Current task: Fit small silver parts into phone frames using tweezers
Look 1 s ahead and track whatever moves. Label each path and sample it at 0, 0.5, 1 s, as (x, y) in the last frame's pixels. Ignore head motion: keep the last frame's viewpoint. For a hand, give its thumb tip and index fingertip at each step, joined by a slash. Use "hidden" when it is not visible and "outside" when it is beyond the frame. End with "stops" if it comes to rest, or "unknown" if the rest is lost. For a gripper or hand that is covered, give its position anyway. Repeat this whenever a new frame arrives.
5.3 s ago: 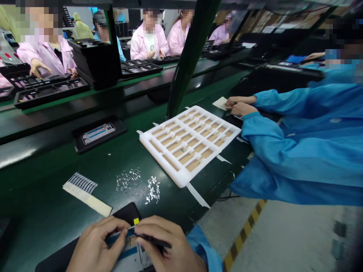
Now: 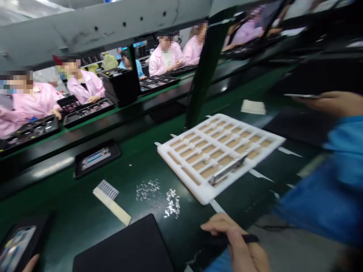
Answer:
black tweezers: (230, 240) (190, 220) hidden
silver phone frame with blue strips: (230, 169) (230, 169) (234, 157)
right hand: (227, 226)/(205, 234) (200, 204)/(176, 219) (199, 207)/(181, 220)

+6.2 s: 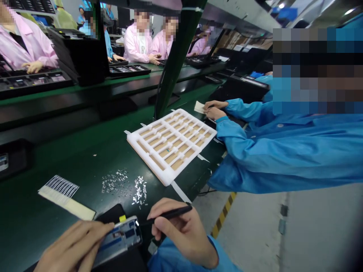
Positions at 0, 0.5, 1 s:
black tweezers: (167, 215) (135, 225) (133, 224)
right hand: (155, 219)/(150, 218) (124, 233)/(119, 233) (123, 232)/(118, 234)

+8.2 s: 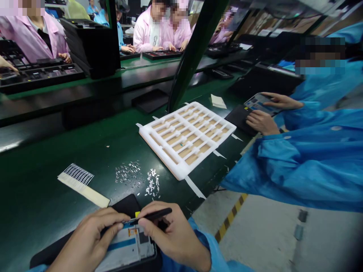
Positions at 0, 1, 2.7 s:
black tweezers: (151, 216) (152, 215) (164, 217)
left hand: (122, 222)/(133, 220) (125, 223)/(129, 220) (89, 183)/(86, 181)
right hand: (140, 220)/(136, 221) (139, 218)/(136, 219) (150, 215)/(145, 213)

